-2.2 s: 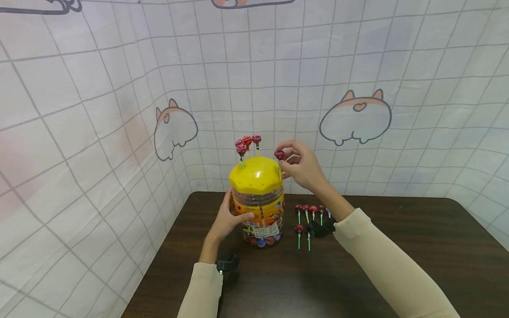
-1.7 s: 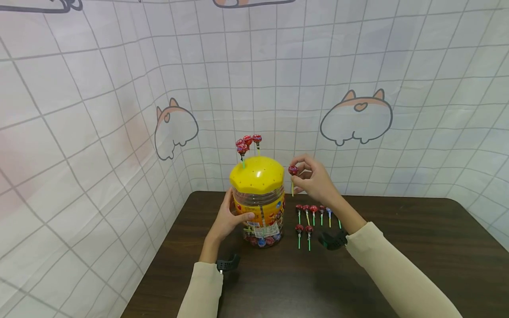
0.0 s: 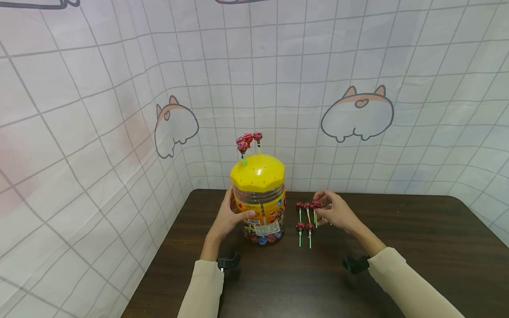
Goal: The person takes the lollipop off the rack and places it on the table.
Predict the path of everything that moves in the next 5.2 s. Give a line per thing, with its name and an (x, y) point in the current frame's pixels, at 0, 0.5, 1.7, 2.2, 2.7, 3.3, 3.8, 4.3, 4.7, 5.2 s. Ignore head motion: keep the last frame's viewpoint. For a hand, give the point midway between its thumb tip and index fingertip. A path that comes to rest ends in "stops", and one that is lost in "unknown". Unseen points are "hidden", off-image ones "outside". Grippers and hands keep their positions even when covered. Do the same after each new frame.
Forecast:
dark red lollipop with yellow stick: (316, 208) (319, 217) (319, 226) (319, 228) stops
right hand: (312, 204) (314, 215) (314, 221) (314, 222) (315, 224) (314, 225) (308, 206) (277, 162) (249, 149) (242, 149)

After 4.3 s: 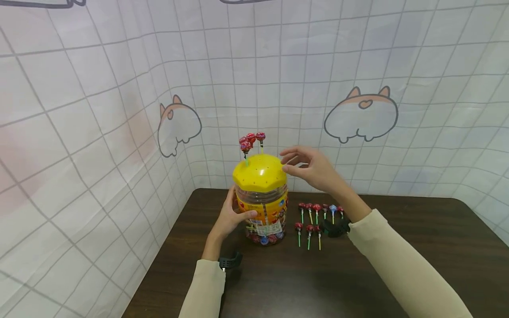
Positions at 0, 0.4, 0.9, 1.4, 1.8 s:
pink-red lollipop with green stick: (246, 148) (246, 148) (244, 149) (251, 141) (272, 160)
right hand: (279, 162) (252, 149) (245, 149) (252, 141) (272, 159)

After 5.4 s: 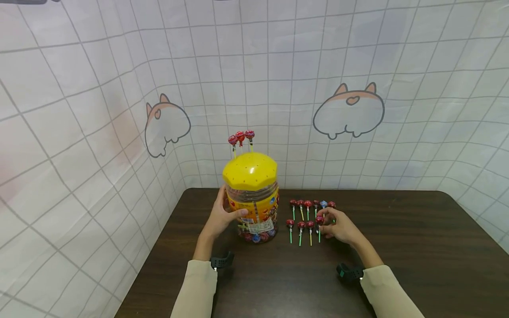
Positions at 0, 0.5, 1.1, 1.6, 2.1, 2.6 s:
right hand: (314, 219) (315, 221) (315, 222) (316, 221) (314, 196) (276, 156)

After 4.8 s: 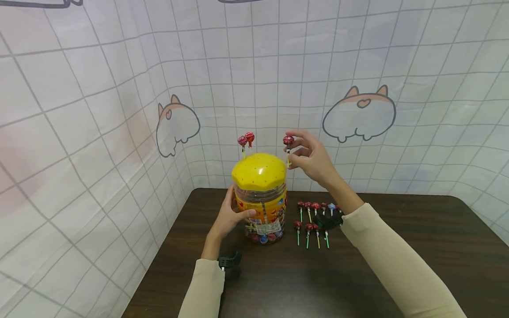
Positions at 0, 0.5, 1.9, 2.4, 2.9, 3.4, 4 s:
red and black lollipop with yellow stick: (288, 144) (299, 159) (331, 203) (335, 222) (335, 227) stops
right hand: (284, 145) (295, 159) (326, 202) (330, 220) (329, 224) stops

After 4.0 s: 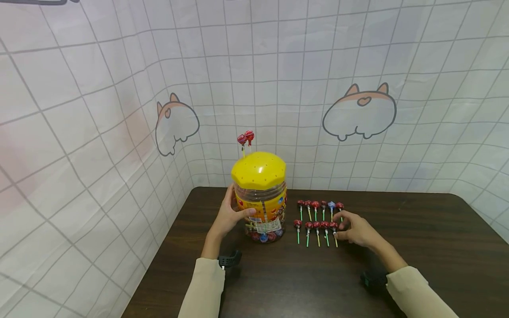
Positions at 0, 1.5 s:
right hand: (329, 224) (251, 139)

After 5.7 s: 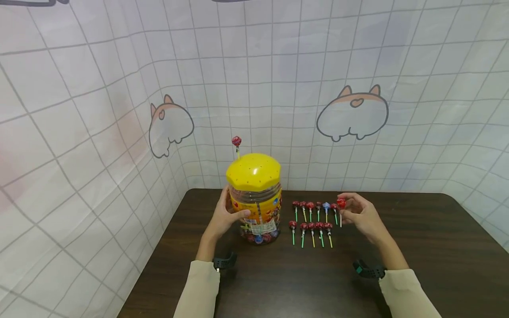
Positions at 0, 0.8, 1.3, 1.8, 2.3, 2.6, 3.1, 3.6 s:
bright red lollipop with pink stick: (341, 207) (339, 224) (340, 227) (339, 228) (339, 229) (339, 229) (338, 230) hidden
right hand: (334, 202) (334, 218) (334, 222) (332, 224) (332, 224) (334, 222) (322, 203) (275, 166)

